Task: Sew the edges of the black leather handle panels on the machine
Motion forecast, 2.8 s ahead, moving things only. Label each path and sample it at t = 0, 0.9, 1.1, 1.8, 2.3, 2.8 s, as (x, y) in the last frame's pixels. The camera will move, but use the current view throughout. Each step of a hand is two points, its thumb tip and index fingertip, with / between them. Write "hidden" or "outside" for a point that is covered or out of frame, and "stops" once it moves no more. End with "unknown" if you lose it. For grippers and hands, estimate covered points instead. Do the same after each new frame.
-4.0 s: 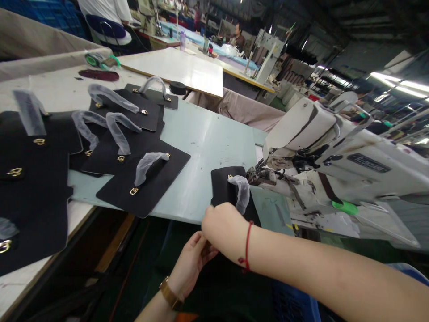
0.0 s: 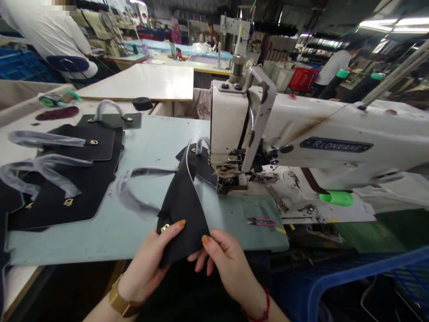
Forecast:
black leather panel with wrapped handle: (183, 213) (197, 187) (198, 187) (198, 181) (196, 182) (194, 181)
left hand: (185, 221)/(185, 225) (208, 174)/(207, 177) (209, 175)/(207, 175) (208, 179)/(208, 180) stops
right hand: (203, 234)/(196, 252) (219, 185)/(209, 199) (218, 185)/(209, 200) (217, 186)/(209, 203) (217, 184)/(207, 199) (212, 184)/(202, 193)

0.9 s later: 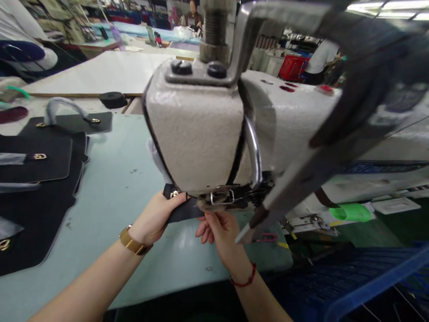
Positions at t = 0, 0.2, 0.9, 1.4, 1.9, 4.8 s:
black leather panel with wrapped handle: (182, 205) (184, 205) (184, 198) (181, 198) (179, 197) (149, 223)
pink thread snips: (264, 238) (264, 238) (264, 238) (264, 238) (264, 238) (178, 203)
right hand: (207, 207)/(196, 224) (206, 208)/(196, 226) (205, 211)/(196, 232) (205, 206)/(193, 225) (199, 205)/(187, 218) (181, 208)/(188, 210)

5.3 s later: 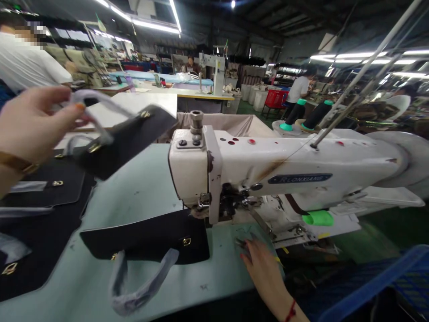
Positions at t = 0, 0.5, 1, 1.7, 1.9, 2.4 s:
black leather panel with wrapped handle: (149, 238) (148, 237) (150, 250) (157, 249) (157, 244) (156, 241)
right hand: (247, 253)/(243, 246) (201, 232)/(196, 240) (200, 237)/(203, 254) (201, 230)/(206, 247) (200, 223)/(203, 240) (202, 244)/(199, 263)

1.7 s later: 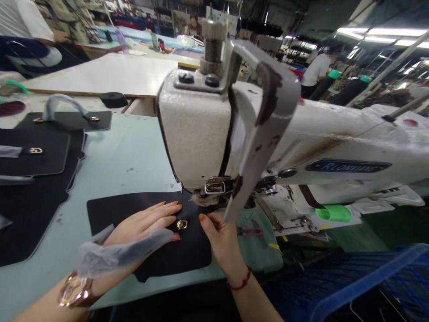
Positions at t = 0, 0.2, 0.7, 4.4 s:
black leather panel with wrapped handle: (151, 231) (152, 225) (151, 223) (152, 209)
left hand: (173, 235)/(177, 218) (176, 230)/(178, 212) (174, 222)/(176, 207) (195, 204)/(185, 220)
right hand: (201, 216)/(206, 233) (201, 208)/(202, 225) (202, 231)/(198, 249) (201, 241)/(194, 261)

